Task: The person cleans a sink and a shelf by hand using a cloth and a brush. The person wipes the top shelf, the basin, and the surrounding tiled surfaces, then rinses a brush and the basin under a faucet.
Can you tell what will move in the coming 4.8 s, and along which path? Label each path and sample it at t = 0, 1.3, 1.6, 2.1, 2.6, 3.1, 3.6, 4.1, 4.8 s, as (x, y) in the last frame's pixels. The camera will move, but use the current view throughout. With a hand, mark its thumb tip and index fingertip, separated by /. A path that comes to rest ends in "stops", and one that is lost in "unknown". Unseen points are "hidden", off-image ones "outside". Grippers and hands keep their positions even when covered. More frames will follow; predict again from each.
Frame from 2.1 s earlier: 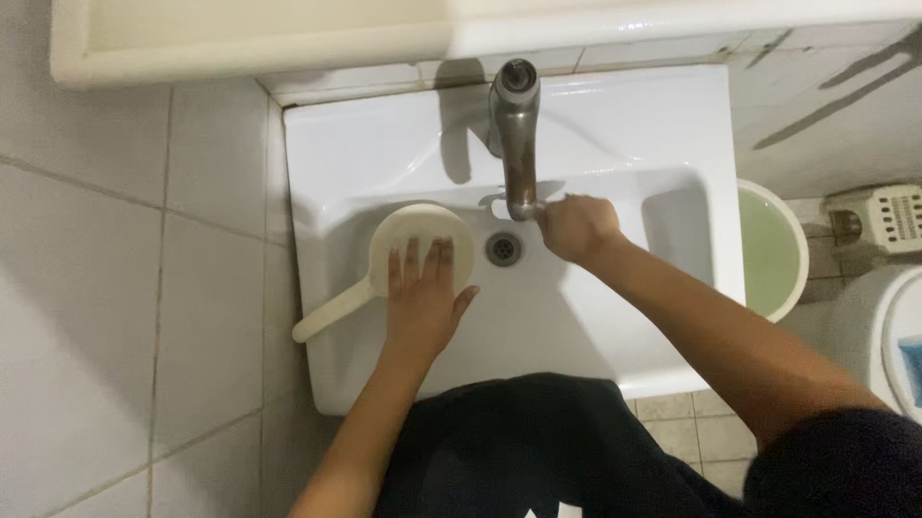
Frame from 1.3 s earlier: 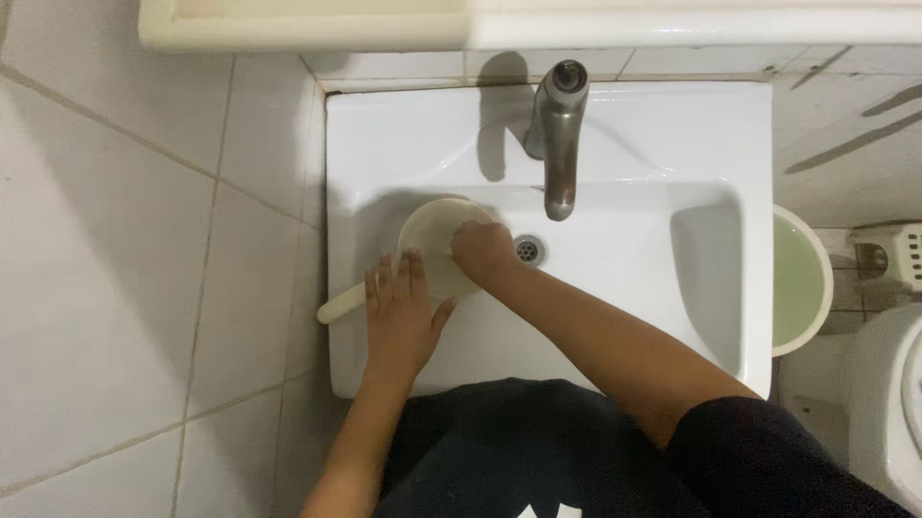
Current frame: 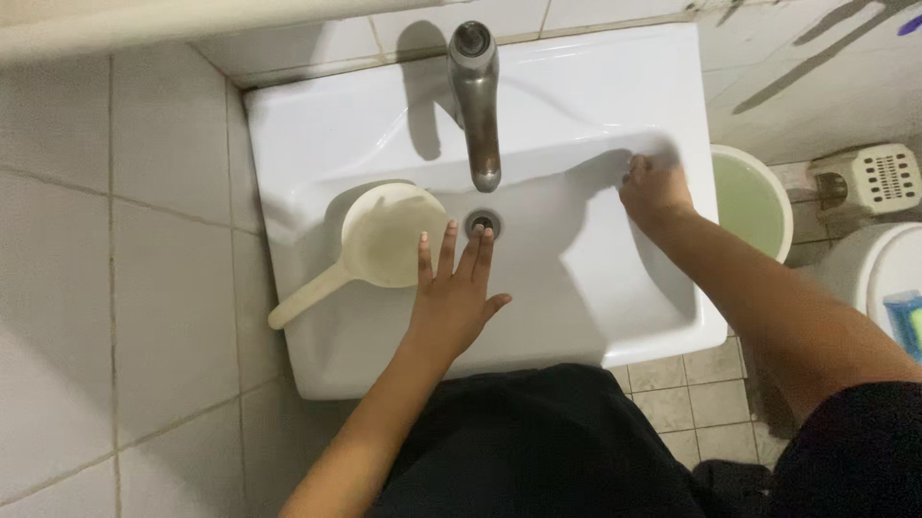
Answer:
white scrub brush: (628, 176) (654, 271) (676, 284) (522, 303) (640, 265) (507, 276) (400, 227) (441, 235) (502, 247)
left hand: (508, 299)/(486, 232) (516, 324)/(496, 258) (519, 318)/(493, 253) (516, 329)/(493, 263) (514, 326)/(492, 263) (483, 318)/(451, 254) (419, 299)/(374, 251) (410, 301)/(367, 250) (462, 304)/(432, 241)
right hand: (640, 198)/(640, 180) (693, 280)/(665, 239) (698, 305)/(685, 274) (559, 322)/(534, 293) (659, 288)/(650, 250) (528, 296)/(508, 264) (433, 243)/(402, 216) (435, 251)/(440, 246) (510, 269)/(518, 226)

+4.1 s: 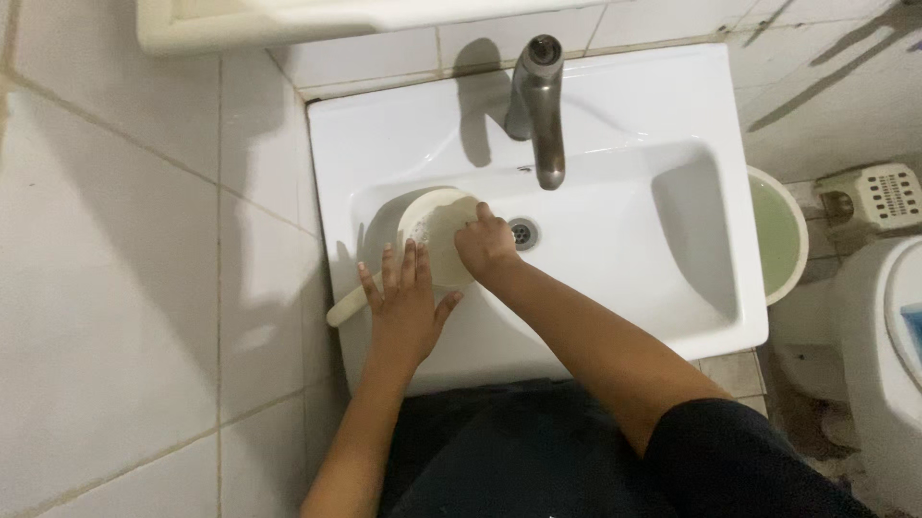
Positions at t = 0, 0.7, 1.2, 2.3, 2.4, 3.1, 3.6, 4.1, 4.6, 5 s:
white scrub brush: (492, 231) (553, 240) (761, 305) (761, 175) (765, 197) (764, 221) (729, 99) (742, 112) (705, 182) (516, 224)
left hand: (461, 294)/(419, 247) (515, 295)/(485, 236) (628, 316)/(609, 256) (675, 301)/(659, 239) (674, 302)/(656, 242) (677, 284)/(654, 224) (629, 267)/(608, 207) (614, 268)/(592, 209) (591, 286)/(564, 230) (524, 303)/(487, 253)
right hand: (475, 252)/(479, 247) (561, 261)/(566, 221) (746, 314)/(705, 287) (752, 191)/(736, 164) (756, 213)/(740, 184) (760, 234)/(735, 209) (719, 108)/(706, 84) (735, 123)/(725, 91) (688, 196)/(687, 167) (539, 241)/(518, 211)

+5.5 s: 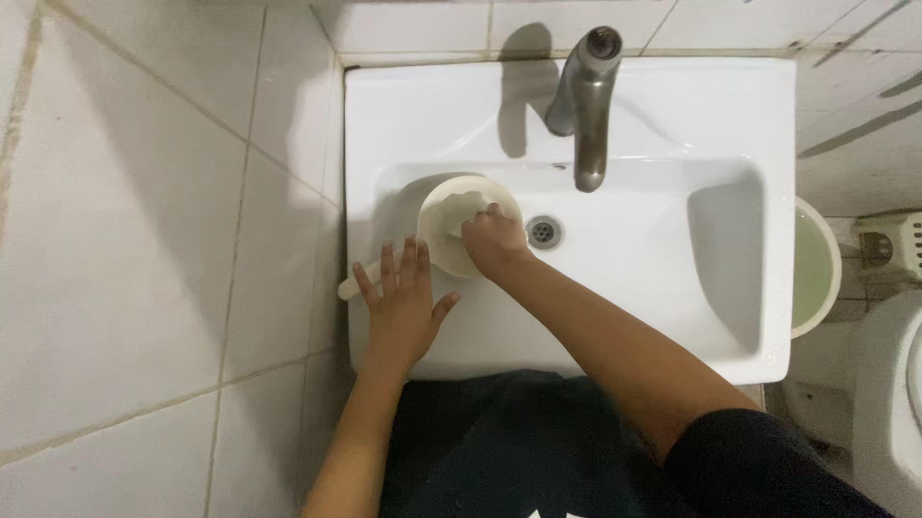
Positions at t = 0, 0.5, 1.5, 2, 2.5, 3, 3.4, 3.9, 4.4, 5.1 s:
white scrub brush: (461, 227) (483, 229) (609, 270) (562, 261) (557, 257) (520, 307) (645, 297) (547, 314) (506, 218) (599, 235)
cream plastic water dipper: (455, 233) (455, 233) (453, 231) (453, 227) (456, 227) (451, 226) (446, 226) (466, 223) (485, 228) (621, 229)
left hand: (459, 295)/(420, 244) (434, 276)/(396, 241) (425, 255)/(409, 277) (425, 251)/(410, 280) (430, 252)/(419, 282) (424, 252)/(416, 283) (422, 252)/(408, 283) (472, 261)/(435, 271) (474, 294)/(465, 279) (590, 287)/(580, 268)
right hand: (479, 247)/(475, 234) (492, 249)/(482, 218) (614, 281)/(615, 260) (577, 285)/(557, 250) (572, 284)/(556, 247) (538, 326)/(512, 297) (657, 315)/(643, 288) (562, 327)/(537, 304) (515, 236)/(504, 200) (612, 256)/(599, 248)

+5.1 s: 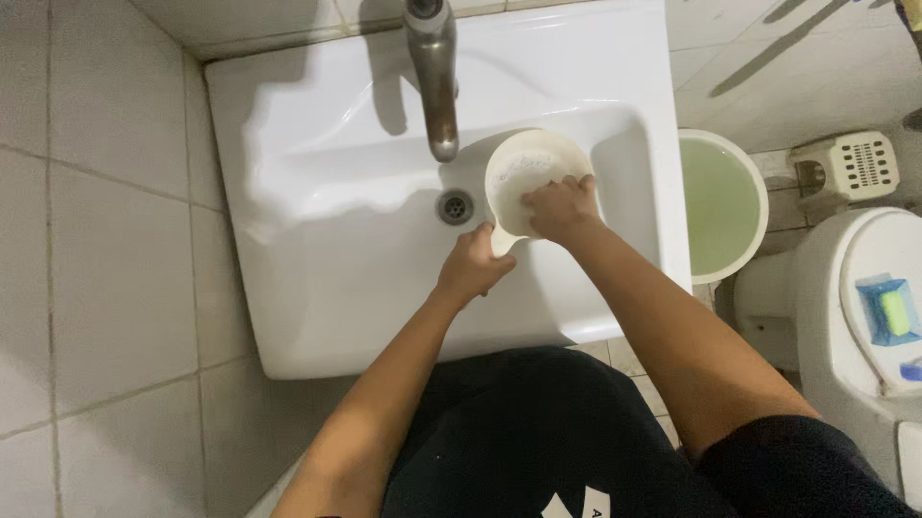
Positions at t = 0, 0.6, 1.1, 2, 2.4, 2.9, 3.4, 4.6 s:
white scrub brush: (529, 201) (600, 177) (629, 273) (442, 338) (473, 301) (443, 302) (342, 311) (256, 153)
cream plastic water dipper: (533, 193) (579, 184) (527, 138) stops
left hand: (511, 258)/(503, 240) (555, 248)/(538, 236) (511, 273)/(484, 253) (359, 367)/(350, 337) (337, 376)/(327, 342) (325, 366)/(302, 331) (327, 358)/(292, 329) (321, 323)/(282, 294)
right hand: (544, 221)/(532, 215) (615, 212)/(600, 175) (633, 294)/(605, 260) (472, 332)/(417, 343) (491, 314)/(456, 294) (453, 310)/(433, 282) (370, 316)/(326, 299) (302, 162)/(252, 148)

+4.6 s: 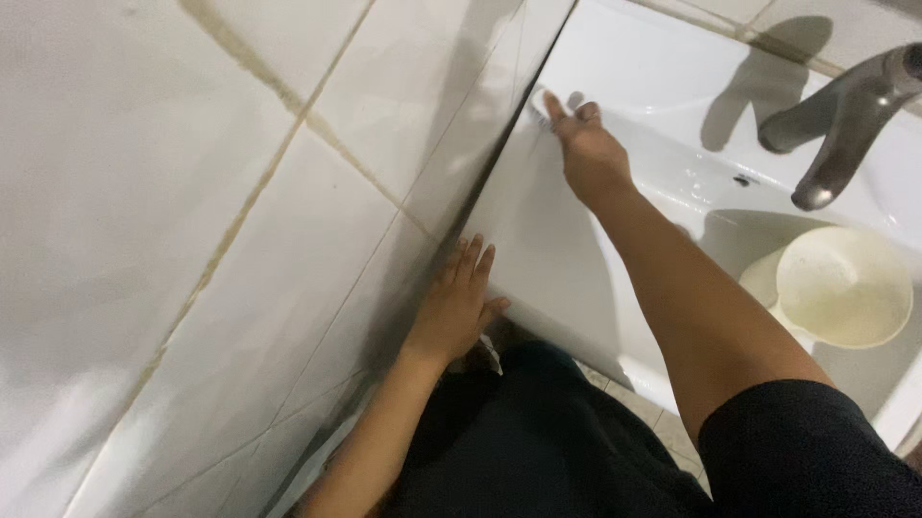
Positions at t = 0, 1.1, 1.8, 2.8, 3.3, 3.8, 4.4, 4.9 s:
white scrub brush: (549, 107) (514, 221) (522, 211) (670, 207) (611, 176) (568, 154) (518, 239) (602, 190)
right hand: (578, 144)/(550, 101) (518, 231)/(525, 209) (538, 231)/(528, 197) (656, 227)/(675, 194) (610, 209)/(615, 163) (580, 180)/(570, 140) (536, 252)/(520, 216) (610, 218)/(587, 178)

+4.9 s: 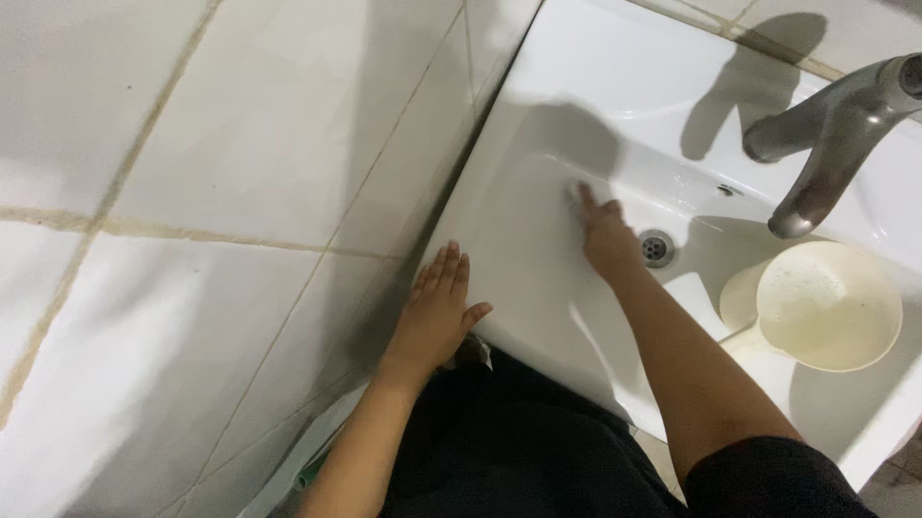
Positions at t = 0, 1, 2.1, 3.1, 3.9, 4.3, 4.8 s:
white scrub brush: (581, 199) (477, 196) (562, 37) (623, 65) (626, 99) (599, 259) (722, 360)
left hand: (491, 304)/(463, 255) (488, 304)/(464, 257) (487, 300)/(467, 260) (490, 306)/(472, 268) (495, 305)/(474, 266) (490, 318)/(477, 272) (534, 402)/(535, 343)
right hand: (589, 227)/(565, 186) (509, 222)/(463, 184) (587, 82)/(569, 28) (621, 104)/(630, 52) (635, 139)/(632, 88) (591, 287)/(613, 253) (719, 388)/(729, 372)

